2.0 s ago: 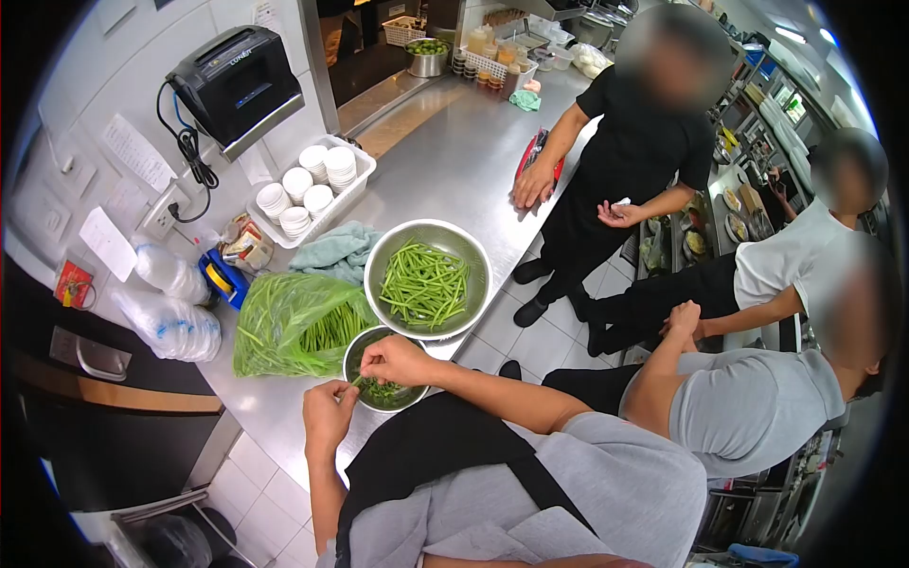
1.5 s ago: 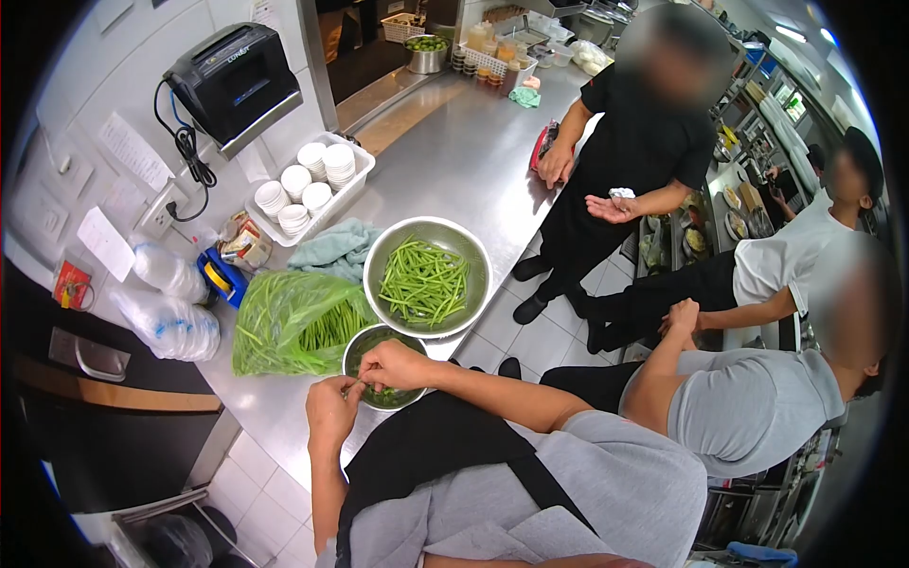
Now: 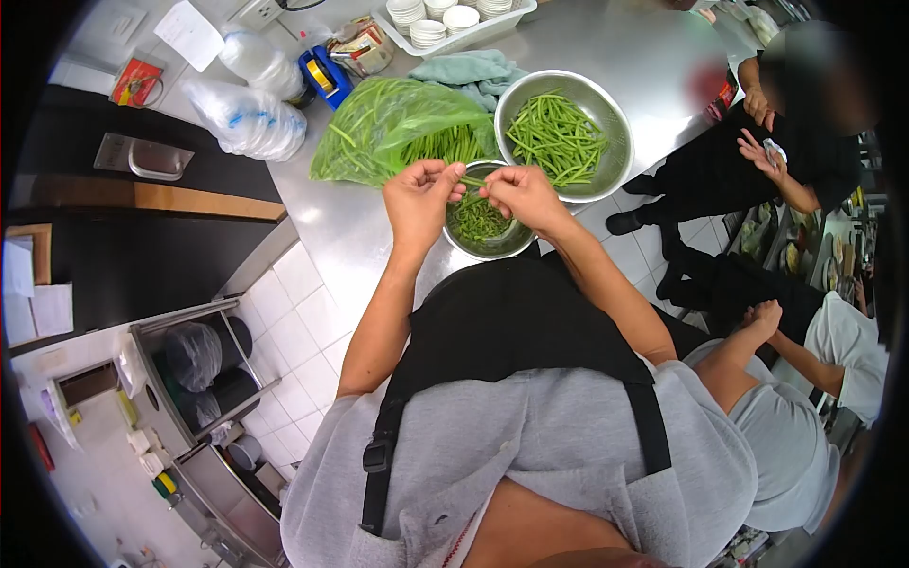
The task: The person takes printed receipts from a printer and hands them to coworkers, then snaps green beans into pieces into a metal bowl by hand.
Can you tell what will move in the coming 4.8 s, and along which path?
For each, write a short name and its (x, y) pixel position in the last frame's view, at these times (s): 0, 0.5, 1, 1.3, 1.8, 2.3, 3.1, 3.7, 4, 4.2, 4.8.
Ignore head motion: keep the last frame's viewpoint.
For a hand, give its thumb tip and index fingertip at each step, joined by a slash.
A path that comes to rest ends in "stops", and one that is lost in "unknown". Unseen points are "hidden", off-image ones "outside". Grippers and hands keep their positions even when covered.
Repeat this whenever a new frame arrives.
green bean: (472, 180) (509, 133) hidden hidden hidden hidden hidden hidden hidden hidden hidden
green bean: hidden hidden hidden hidden (481, 150) (487, 165) (468, 168) (474, 169) (470, 176) (478, 177) hidden
left hand: (460, 166)/(455, 168) (497, 134)/(485, 127) (460, 149)/(455, 151) (463, 148)/(456, 150) (477, 162)/(473, 152) (479, 179)/(474, 176) (458, 151)/(453, 151) (465, 159)/(462, 159) (464, 161)/(463, 160) (470, 163)/(469, 163) (461, 162)/(442, 159)
right hand: (488, 185)/(483, 193) (482, 219)/(471, 216) (482, 220)/(477, 212) (483, 193)/(478, 185) (491, 149)/(488, 142) (504, 169)/(504, 169) (484, 179)/(473, 187) (508, 163)/(498, 171) (486, 178)/(477, 183) (486, 177)/(482, 186) (490, 217)/(480, 212)

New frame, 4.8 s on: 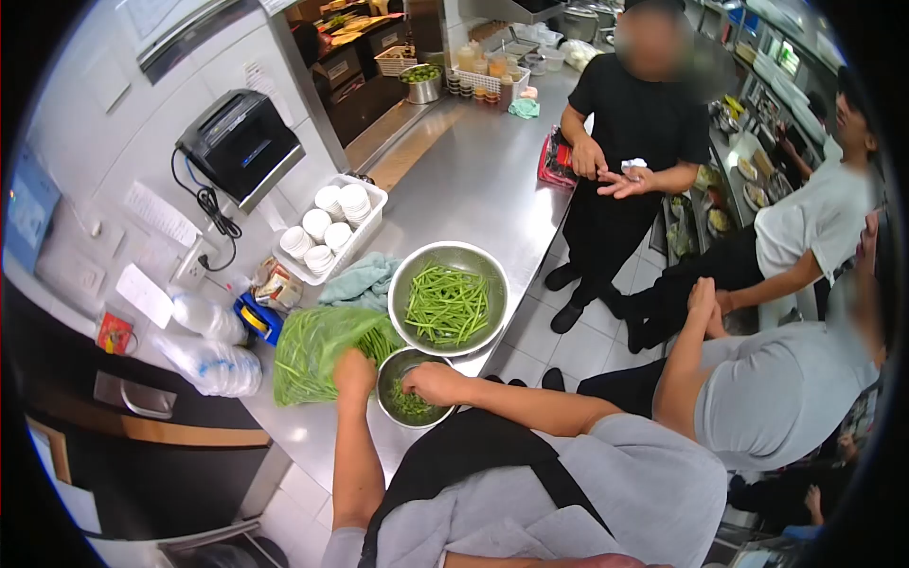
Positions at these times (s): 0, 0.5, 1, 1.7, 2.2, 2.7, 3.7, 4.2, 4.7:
green bean: hidden hidden (363, 396) (399, 400) (396, 414) (388, 396) (386, 395) (388, 398) (375, 399)
left hand: (380, 359)/(365, 363) (371, 360)/(363, 364) (349, 387)/(352, 389) (395, 413)/(397, 419) (394, 404)/(401, 408) (385, 403)/(386, 404) (385, 399)/(388, 402) (388, 401)/(385, 403) (375, 403)/(374, 406)
right hand: (417, 393)/(409, 391) (410, 397)/(407, 395) (390, 386)/(383, 375) (391, 398)/(396, 396) (397, 393)/(394, 389) (399, 386)/(398, 385) (395, 390)/(395, 388) (399, 394)/(398, 393) (383, 393)/(387, 387)

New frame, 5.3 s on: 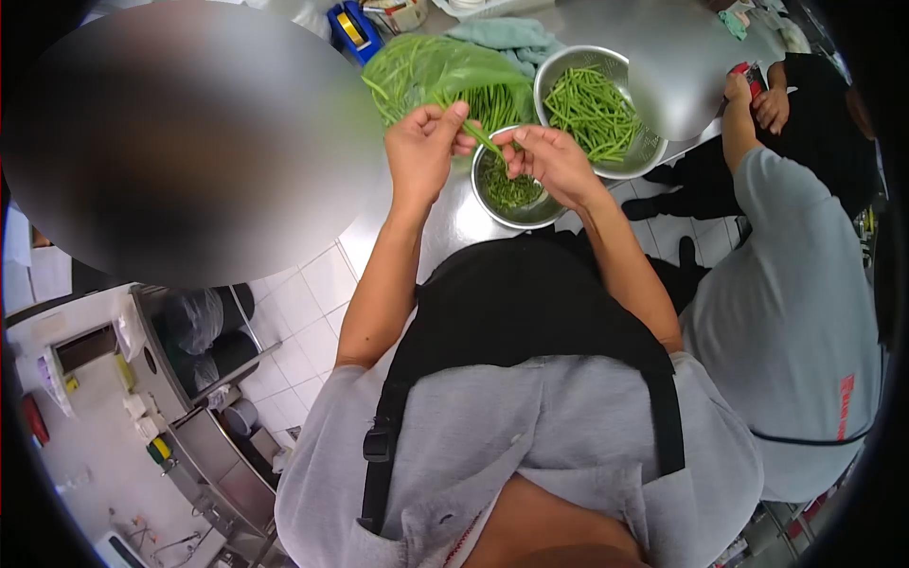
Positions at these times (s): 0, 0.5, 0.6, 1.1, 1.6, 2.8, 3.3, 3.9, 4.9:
green bean: hidden hidden hidden hidden hidden (476, 140) (481, 165) (503, 167) (596, 101)
left hand: (461, 106)/(462, 122) (452, 114)/(452, 129) (453, 116)/(452, 130) (482, 128)/(485, 129) (548, 111)/(542, 105) (465, 134)/(462, 142) (474, 175)/(473, 165) (504, 145)/(507, 151) (599, 98)/(594, 88)
right hand: (515, 138)/(499, 143) (498, 153)/(492, 155) (499, 151)/(491, 154) (515, 143)/(508, 150) (525, 178)/(529, 179) (501, 142)/(496, 124) (512, 163)/(505, 167) (520, 170)/(509, 168) (528, 184)/(521, 169)

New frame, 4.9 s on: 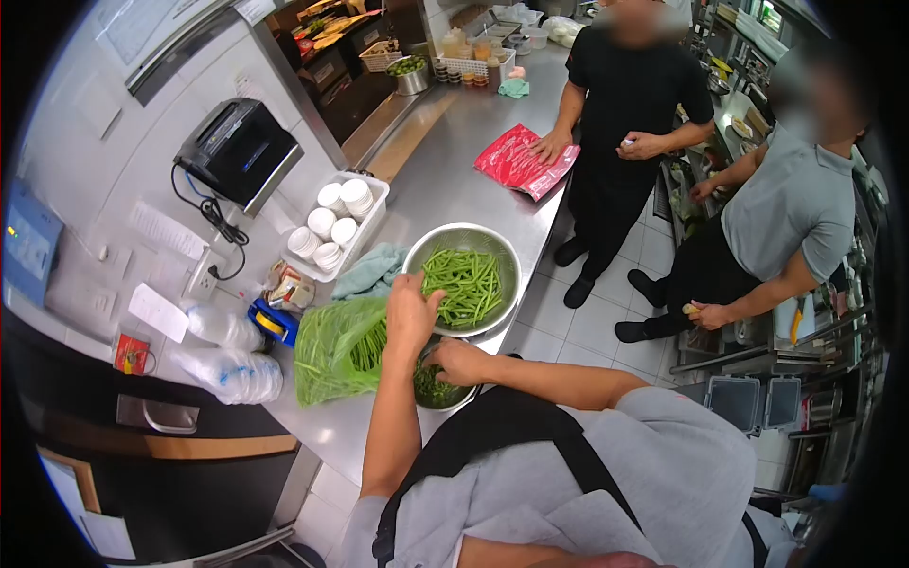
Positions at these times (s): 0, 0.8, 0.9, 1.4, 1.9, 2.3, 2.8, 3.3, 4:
green bean: hidden hidden hidden hidden (365, 332) (376, 386) (435, 349) (425, 361) (440, 361)
left hand: (430, 291)/(424, 286) (377, 354)/(361, 341) (372, 355)/(356, 343) (364, 347)/(359, 340) (359, 356)/(358, 358) (358, 389)/(357, 391) (403, 356)/(405, 358) (396, 368)/(399, 370) (414, 365)/(415, 366)
right hand: (441, 374)/(431, 367) (437, 379)/(428, 377) (436, 379)/(428, 377) (445, 320)/(442, 292) (429, 338)/(417, 331) (619, 296)/(592, 301) (783, 464)/(762, 462) (797, 451)/(777, 458) (479, 350)/(472, 334)

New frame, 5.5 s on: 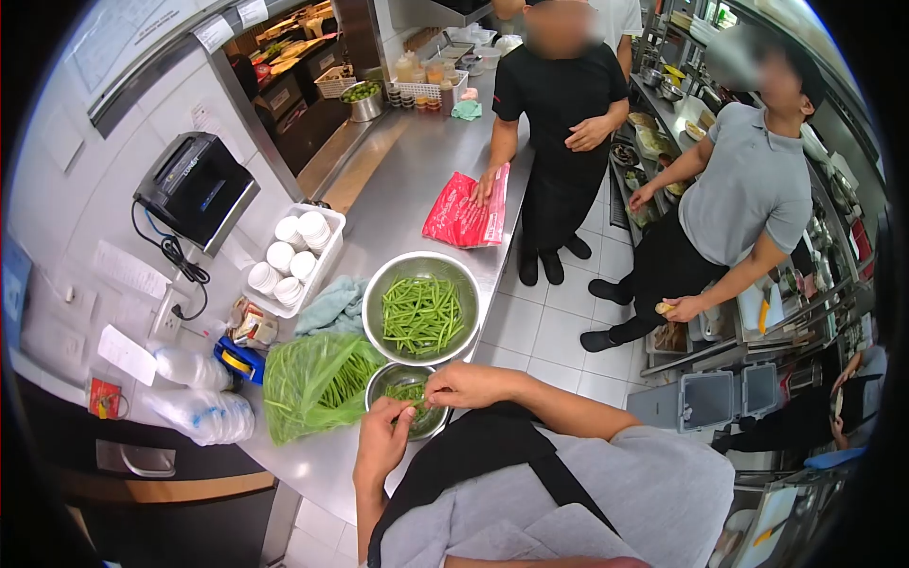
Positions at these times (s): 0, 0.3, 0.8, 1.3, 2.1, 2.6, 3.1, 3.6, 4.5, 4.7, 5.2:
green bean: (413, 403) (403, 388) (386, 406) (379, 402) hidden hidden hidden hidden hidden hidden hidden
green bean: hidden hidden hidden hidden hidden hidden (346, 434) (359, 426) (384, 411) (387, 410) (385, 394)
left hand: (411, 409)/(413, 404) (395, 399)/(399, 397) (370, 405)/(377, 400) (368, 409)/(369, 399) (336, 386)/(324, 390) (330, 380)/(322, 382) (342, 420)/(344, 417) (367, 406)/(386, 401) (387, 417)/(389, 420) (385, 414)/(388, 418) (388, 400)/(388, 407)
right hand: (433, 399)/(435, 402) (419, 374)/(413, 379) (400, 406)/(398, 411) (392, 393)/(393, 397) (405, 419)/(405, 420) (403, 424)/(401, 421) (381, 407)/(371, 387) (381, 412)/(378, 413) (391, 400)/(389, 402) (395, 402)/(393, 402) (393, 387)/(392, 389)

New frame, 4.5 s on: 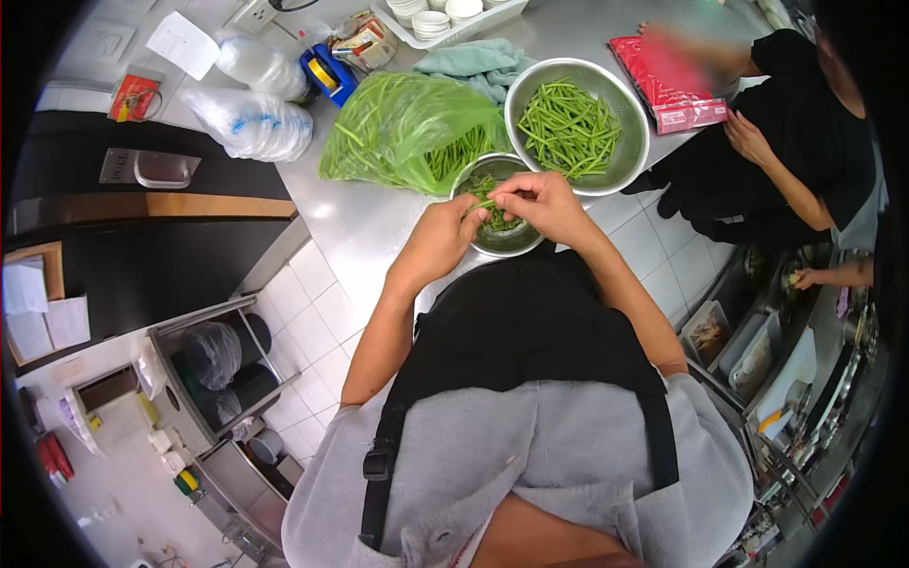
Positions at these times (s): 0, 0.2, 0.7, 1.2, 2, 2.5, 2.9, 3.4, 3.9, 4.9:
green bean: (483, 204) (485, 205) (498, 187) (493, 210) (476, 175) (466, 177) (492, 174) hidden hidden hidden
left hand: (482, 215)/(480, 218) (482, 209)/(479, 214) (500, 197)/(491, 204) (487, 179)/(487, 190) (453, 163)/(455, 175) (445, 162)/(450, 166) (487, 175)/(487, 170) (476, 136)/(463, 135) (421, 166)/(407, 157) (428, 187)/(422, 184)
right hand: (500, 198)/(494, 198) (501, 203)/(497, 201) (511, 185)/(508, 186) (516, 184)/(503, 181) (519, 187)/(513, 185) (518, 183)/(515, 185) (505, 187)/(503, 191) (504, 216)/(494, 212) (507, 220)/(499, 216) (456, 192)/(440, 179)

